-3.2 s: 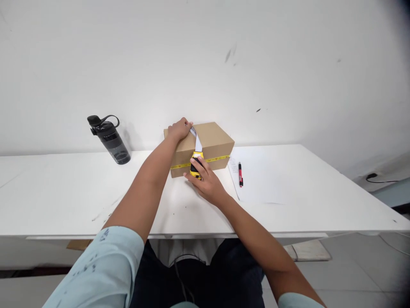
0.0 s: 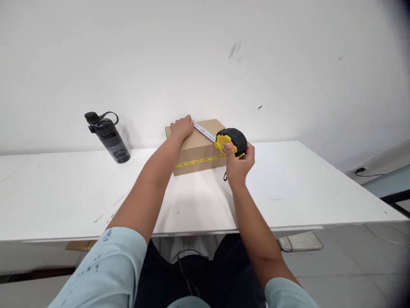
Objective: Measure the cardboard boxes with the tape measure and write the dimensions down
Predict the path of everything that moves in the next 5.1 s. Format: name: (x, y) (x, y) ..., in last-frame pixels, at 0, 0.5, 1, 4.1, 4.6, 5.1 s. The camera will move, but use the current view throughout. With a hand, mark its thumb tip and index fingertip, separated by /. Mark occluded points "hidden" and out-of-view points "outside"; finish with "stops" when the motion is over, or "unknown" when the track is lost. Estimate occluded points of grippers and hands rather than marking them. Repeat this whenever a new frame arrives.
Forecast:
yellow and black tape measure: (231, 143) (219, 151) (223, 153) (247, 139) (246, 115) (239, 117)
cardboard box with yellow tape: (200, 148) (200, 148) (200, 148) hidden (182, 157) (177, 154)
left hand: (191, 121)/(192, 124) (198, 122)/(192, 126) (199, 124)/(189, 126) unknown
right hand: (226, 144)/(236, 142) (208, 153)/(223, 148) (210, 155)/(227, 148) (260, 140)/(241, 142) (280, 100)/(251, 108) (265, 107)/(247, 109)

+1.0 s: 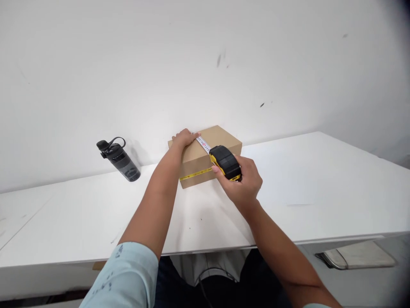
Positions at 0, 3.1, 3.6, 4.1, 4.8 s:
yellow and black tape measure: (225, 163) (251, 143) (240, 122) stops
cardboard box with yellow tape: (203, 157) hidden (189, 169) (177, 170) (177, 170)
right hand: (213, 165)/(228, 156) (263, 144)/(246, 146) (269, 104)/(245, 114) (260, 110)/(242, 114) (267, 116)/(248, 113)

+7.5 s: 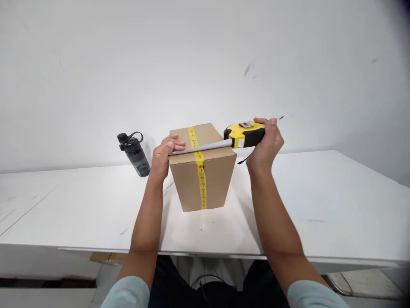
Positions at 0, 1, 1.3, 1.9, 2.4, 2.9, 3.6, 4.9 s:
yellow and black tape measure: (245, 134) (254, 129) (256, 128) (228, 134) (214, 136) (217, 134) (218, 129) (218, 129)
red and black pen: hidden hidden hidden (266, 187) hidden hidden (272, 185) (281, 176)
left hand: (172, 140)/(181, 149) (157, 139)/(184, 150) (170, 146)/(185, 150) (163, 142)/(178, 142) (161, 152)/(183, 132) (184, 152)/(193, 150) (186, 150)/(195, 150) (184, 147)/(194, 145)
right hand: (278, 115)/(252, 121) (281, 134)/(273, 117) (284, 141)/(291, 113) (249, 149)/(268, 112) (232, 146)/(226, 114) (226, 150)/(227, 116) (264, 181)/(267, 174) (263, 169)/(268, 182)

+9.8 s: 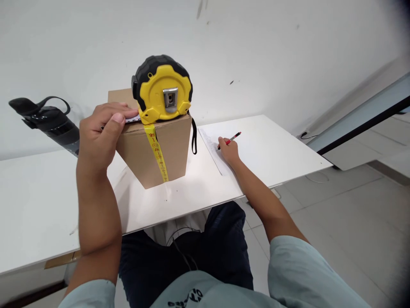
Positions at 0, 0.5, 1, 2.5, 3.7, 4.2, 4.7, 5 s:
yellow and black tape measure: (163, 89) (163, 89) (163, 89) (163, 101) (215, 94) (217, 94) (234, 93) (259, 86)
red and black pen: (229, 141) (227, 141) (226, 144) (215, 129) stops
left hand: (122, 117)/(135, 114) (120, 117)/(134, 117) (120, 118)/(134, 120) (126, 124)/(141, 125) (124, 123)/(140, 123) (125, 124)/(138, 123) (129, 125)/(81, 78) (132, 123)/(69, 76)
right hand: (219, 137)/(219, 148) (217, 140)/(217, 150) (217, 140)/(216, 151) (164, 110)/(168, 74) (216, 85)/(218, 70) (231, 89)/(223, 70) (251, 80)/(258, 56) (261, 94)/(287, 63)

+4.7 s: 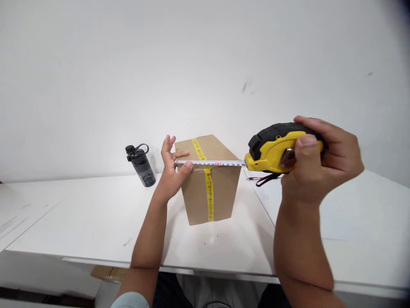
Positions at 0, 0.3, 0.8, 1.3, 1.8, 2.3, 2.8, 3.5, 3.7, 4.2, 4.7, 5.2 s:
yellow and black tape measure: (282, 149) (304, 149) (263, 148) (260, 144) (261, 146) (263, 147) (281, 154) (281, 157) (281, 157) (278, 163) (276, 161) (271, 159)
cardboard box with yellow tape: (208, 179) (210, 179) (213, 181) (212, 183) (212, 183) (212, 183) (212, 183) (213, 182) (212, 182) (211, 183) (207, 185) (197, 186)
left hand: (190, 162)/(169, 135) (192, 162)/(165, 135) (179, 177)/(180, 146) (192, 187)/(193, 156) (196, 173)/(201, 159) (194, 168)/(202, 163) (194, 168)/(202, 163) (194, 168)/(203, 163) (194, 169)/(203, 165) (194, 169)/(202, 166) (183, 166)/(195, 168) (153, 161)/(170, 176)
right hand: (301, 138)/(305, 122) (313, 152)/(336, 131) (259, 146)/(267, 135) (261, 141)/(265, 130) (265, 140)/(267, 131) (267, 140)/(270, 129) (284, 142)/(289, 135) (283, 145)/(285, 135) (282, 146)/(283, 138) (282, 150)/(277, 142) (280, 153)/(342, 121) (292, 153)/(348, 122)

